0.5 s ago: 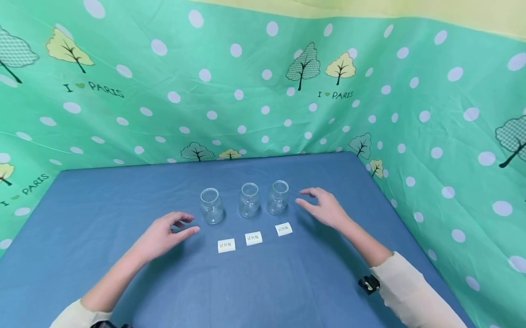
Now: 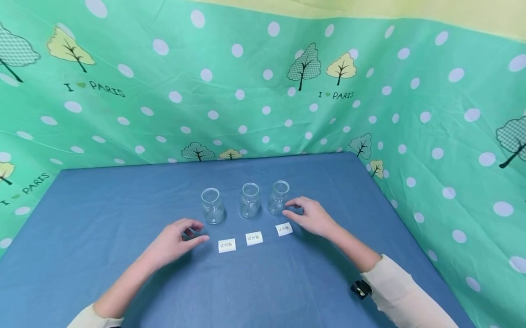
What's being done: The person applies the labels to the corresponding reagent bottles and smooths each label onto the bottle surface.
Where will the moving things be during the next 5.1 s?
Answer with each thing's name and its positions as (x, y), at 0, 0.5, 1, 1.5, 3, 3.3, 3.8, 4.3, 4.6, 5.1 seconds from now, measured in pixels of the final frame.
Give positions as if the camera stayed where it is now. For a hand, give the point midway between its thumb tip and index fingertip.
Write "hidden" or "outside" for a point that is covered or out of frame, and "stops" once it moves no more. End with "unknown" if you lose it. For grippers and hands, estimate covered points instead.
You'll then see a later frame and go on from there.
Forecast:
white adhesive label with handwriting: (227, 245) (227, 245) (227, 245) (227, 245) (225, 240) (226, 237) (225, 236) (223, 231) (223, 233) (223, 237)
left hand: (202, 235) (211, 245) (215, 250) (215, 249) (213, 246) (213, 248) (212, 247) (213, 242) (215, 243) (217, 242)
right hand: (281, 211) (263, 224) (240, 238) (229, 243) (226, 241) (226, 239) (226, 239) (224, 236) (221, 240) (220, 241)

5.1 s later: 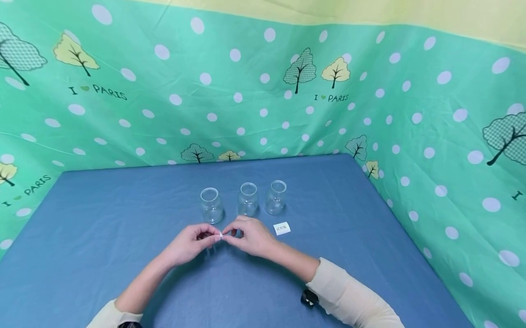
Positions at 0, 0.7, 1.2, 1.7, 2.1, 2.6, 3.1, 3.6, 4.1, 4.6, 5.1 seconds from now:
white adhesive label with handwriting: (221, 235) (221, 235) (222, 235) (222, 234) (225, 231) (230, 224) (232, 221) stops
translucent label backing paper: hidden hidden hidden hidden hidden (222, 230) (222, 230) (221, 230) (216, 235) (213, 240) (212, 241)
left hand: (216, 240) (217, 240) (218, 240) (219, 238) (218, 237) (213, 238) (210, 240) (210, 241) (204, 244) (198, 251) (196, 252)
right hand: (218, 239) (218, 239) (219, 238) (220, 237) (224, 233) (233, 225) (235, 222) stops

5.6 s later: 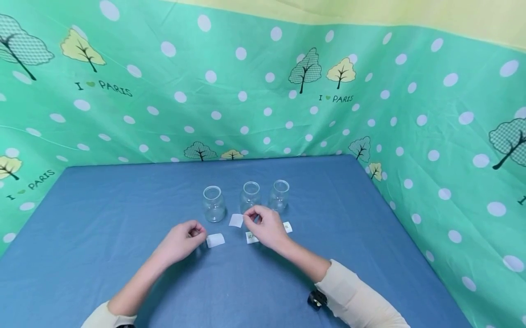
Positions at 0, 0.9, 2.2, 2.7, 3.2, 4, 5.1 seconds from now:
white adhesive label with handwriting: (236, 220) (231, 220) (230, 222) (229, 222) (224, 221) (218, 216) (215, 215)
left hand: (201, 237) (224, 226) (221, 229) (218, 231) (214, 229) (206, 223) (204, 220)
right hand: (240, 219) (233, 225) (227, 232) (236, 220) (229, 221) (221, 218) (218, 215)

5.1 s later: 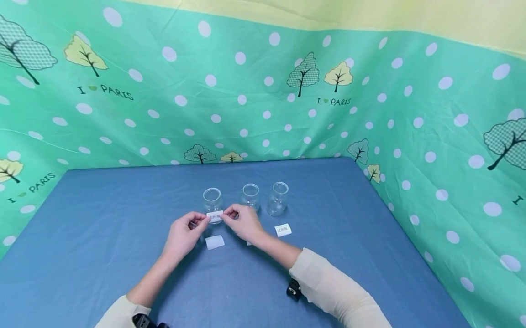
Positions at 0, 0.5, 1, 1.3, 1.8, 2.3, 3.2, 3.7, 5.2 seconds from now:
left hand: (203, 221) (203, 220) (203, 219) (203, 219) (202, 219) (199, 212) stops

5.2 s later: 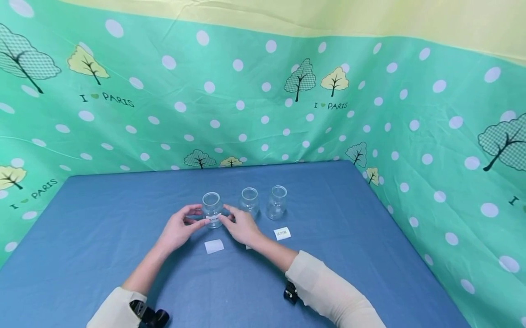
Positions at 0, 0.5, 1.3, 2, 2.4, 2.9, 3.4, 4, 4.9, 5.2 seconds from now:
white adhesive label with handwriting: hidden hidden (252, 242) (252, 242) (252, 241) (253, 241) (254, 234) (252, 233) (249, 230) (249, 228)
left hand: (200, 214) (199, 216) (218, 237) (242, 247) (242, 247) (243, 246) (242, 240) (242, 244) (239, 242) (240, 239)
right hand: (216, 211) (219, 217) (248, 231) (256, 239) (255, 243) (254, 243) (257, 236) (255, 236) (253, 230) (251, 231)

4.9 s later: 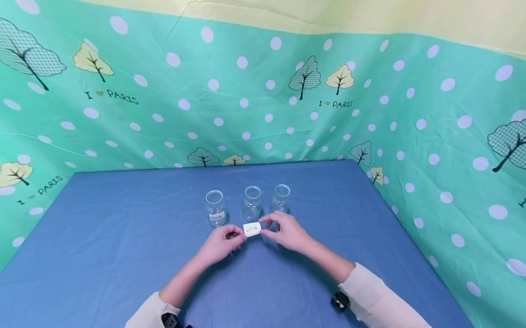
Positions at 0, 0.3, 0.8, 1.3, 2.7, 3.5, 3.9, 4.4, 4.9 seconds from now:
white adhesive label with handwriting: (252, 229) (252, 227) (251, 230) (251, 233) (256, 226) (261, 215) (265, 212) stops
translucent label backing paper: hidden hidden hidden hidden hidden (253, 224) (252, 225) (264, 232) (263, 237)
left hand: (242, 240) (244, 238) (246, 237) (247, 237) (246, 235) (243, 233) (243, 235) (256, 240) (253, 244)
right hand: (256, 229) (254, 230) (250, 234) (248, 235) (258, 225) (266, 213) (270, 211) stops

